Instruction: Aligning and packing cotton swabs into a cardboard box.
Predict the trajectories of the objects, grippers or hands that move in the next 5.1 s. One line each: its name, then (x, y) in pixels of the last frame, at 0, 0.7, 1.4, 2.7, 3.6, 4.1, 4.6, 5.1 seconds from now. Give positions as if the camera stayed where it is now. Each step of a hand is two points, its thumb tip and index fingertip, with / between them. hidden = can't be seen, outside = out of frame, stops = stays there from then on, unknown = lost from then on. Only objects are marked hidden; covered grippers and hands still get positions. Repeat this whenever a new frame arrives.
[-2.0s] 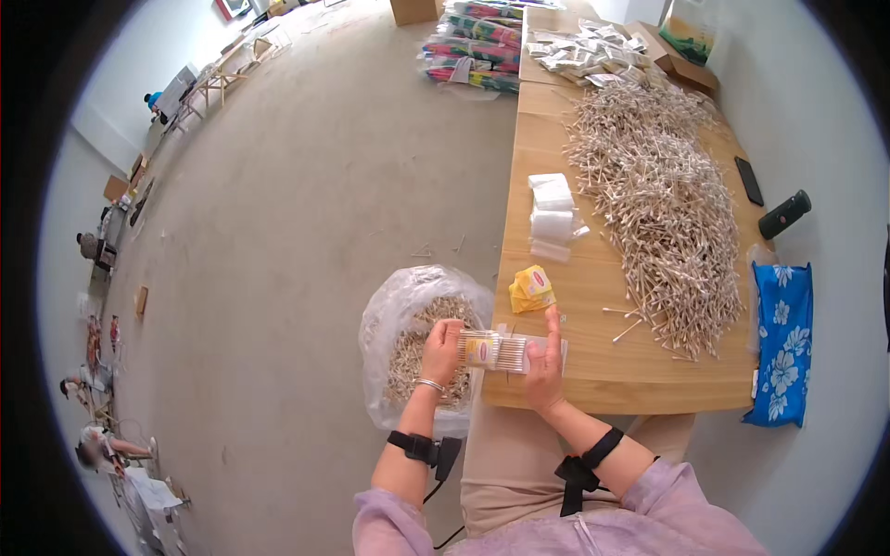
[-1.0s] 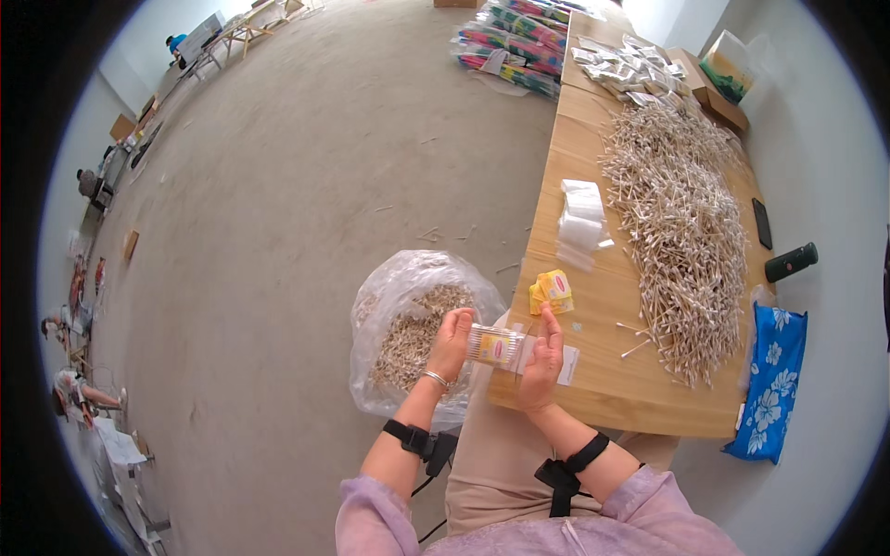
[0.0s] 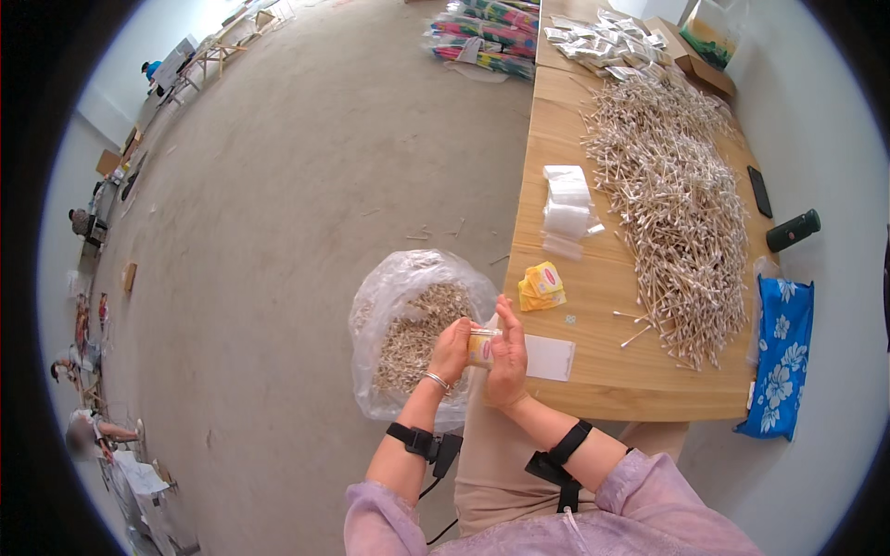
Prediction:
clear bag of cotton swabs with yellow label: (481, 347) (469, 344) (466, 346) (476, 341) (472, 342) (484, 336) (435, 334) (478, 354)
left hand: (462, 315)/(478, 328) (453, 314)/(468, 332) (451, 317)/(469, 335) (487, 334)/(485, 333) (480, 346)/(476, 338) (474, 318)/(485, 321) (424, 316)/(438, 322) (452, 342)/(468, 340)
right hand: (492, 339)/(495, 310) (540, 346)/(538, 322) (519, 331)/(523, 302) (498, 324)/(491, 304) (486, 324)/(485, 311) (496, 326)/(492, 300) (432, 330)/(441, 300) (497, 329)/(478, 317)

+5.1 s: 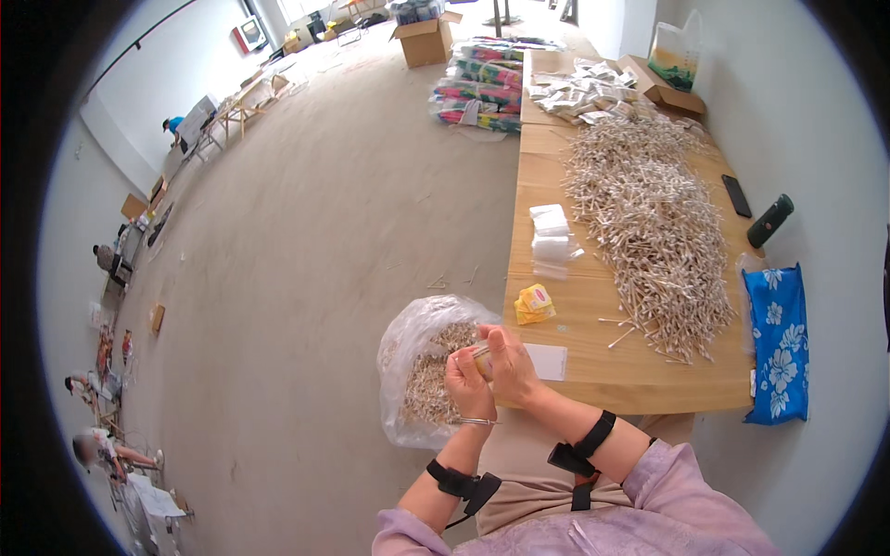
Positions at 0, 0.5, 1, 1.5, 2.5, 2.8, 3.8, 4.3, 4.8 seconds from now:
clear bag of cotton swabs with yellow label: (483, 360) (530, 391) (578, 419) (557, 387) (566, 396) (566, 396) (568, 379) stops
left hand: (461, 351)/(475, 352) (567, 407)/(574, 391) (580, 407)/(587, 395) (572, 398)/(577, 392) (571, 404)/(575, 386) (571, 404)/(574, 388) (570, 378)/(569, 373) (572, 372)/(570, 368) (569, 383)/(569, 368)
right hand: (494, 332)/(482, 332) (544, 385)/(542, 376) (561, 391)/(541, 377) (579, 395)/(578, 386) (593, 400)/(594, 393) (592, 392)/(595, 382) (581, 377)/(582, 376) (582, 372)/(581, 373) (587, 381)/(586, 365)

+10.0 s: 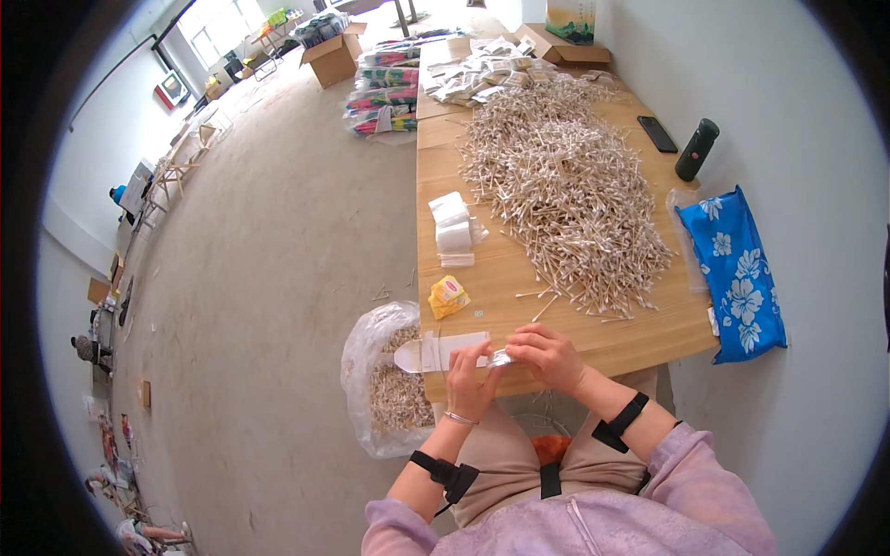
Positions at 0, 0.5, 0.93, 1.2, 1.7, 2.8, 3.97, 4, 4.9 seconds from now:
clear bag of cotton swabs with yellow label: (498, 359) (502, 355) (504, 355) (505, 356) (503, 348) (504, 358) (511, 356) (511, 356) (527, 335)
left hand: (496, 361)/(492, 349) (494, 354)/(493, 354) (494, 353)/(495, 355) (495, 353)/(496, 354) (495, 348)/(492, 344) (492, 340)/(490, 338) (502, 352)/(498, 344) (502, 352)/(498, 345) (472, 354)/(474, 347)
right hand: (518, 358)/(512, 347) (510, 351)/(511, 350) (509, 349)/(510, 352) (511, 349)/(511, 351) (509, 345)/(507, 340) (503, 343)/(506, 340) (513, 346)/(515, 347) (512, 347)/(516, 347) (539, 299)/(543, 306)

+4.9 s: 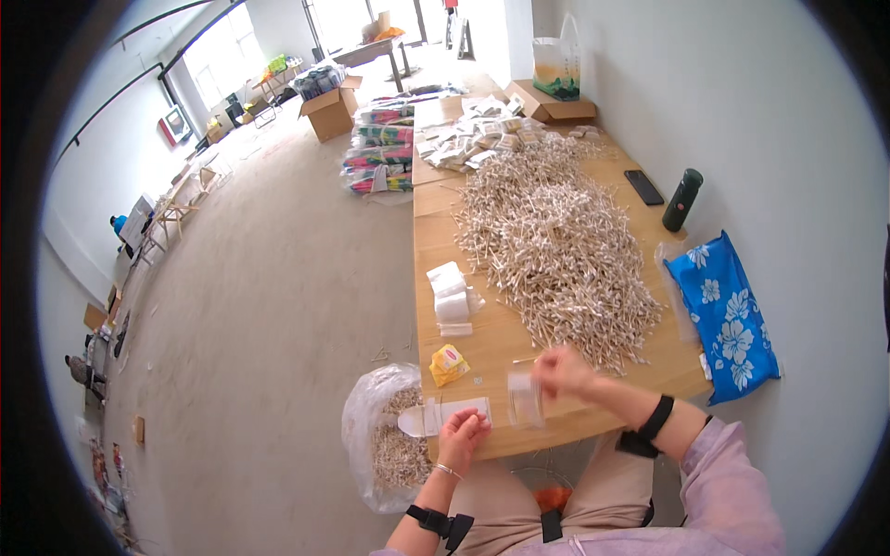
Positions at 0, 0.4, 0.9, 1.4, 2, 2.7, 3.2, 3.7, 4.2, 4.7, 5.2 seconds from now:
empty clear plastic bag: hidden hidden (446, 279) (449, 280) (458, 285) (458, 298) (448, 332) (419, 419) (411, 422) (392, 414) (384, 415)
left hand: (472, 417)/(475, 411) (486, 423)/(487, 417) (494, 430)/(494, 423) (493, 431)/(495, 424) (494, 430)/(496, 423) (495, 428)/(496, 421) (482, 416)/(481, 411) (416, 412)/(413, 407) (400, 415)/(401, 409) (394, 416)/(392, 416) (398, 420)/(394, 423)
right hand: (535, 365)/(539, 371) (516, 288)/(515, 283) (460, 285)/(451, 272) (466, 289)/(463, 285) (472, 285)/(474, 285) (475, 301)/(473, 296) (461, 330)/(463, 325) (424, 411)/(426, 409) (407, 414)/(414, 412) (396, 410)/(400, 403) (396, 402)/(399, 399)

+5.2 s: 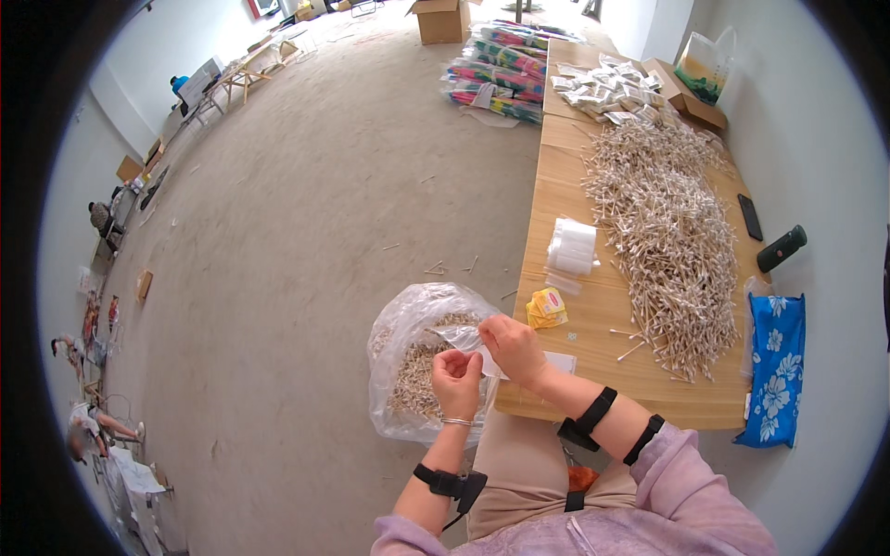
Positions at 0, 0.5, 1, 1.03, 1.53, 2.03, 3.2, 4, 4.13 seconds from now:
empty clear plastic bag: (463, 342) (456, 350) (462, 353) (463, 353) (474, 356) (481, 358) (490, 357) stops
left hand: (469, 351)/(463, 352) (457, 349)/(450, 347) (465, 352)/(454, 348) (468, 355)/(457, 350) (490, 363)/(474, 355) (492, 368)/(478, 361) (591, 378)/(604, 358) (590, 363)/(594, 355) (590, 365)/(595, 359)
right hand: (481, 332)/(485, 329) (472, 342)/(475, 339) (479, 346)/(482, 340) (483, 348)/(485, 342) (494, 342)/(496, 339) (505, 344)/(506, 341) (630, 338)/(637, 314) (642, 351)/(652, 335) (616, 351)/(628, 334)

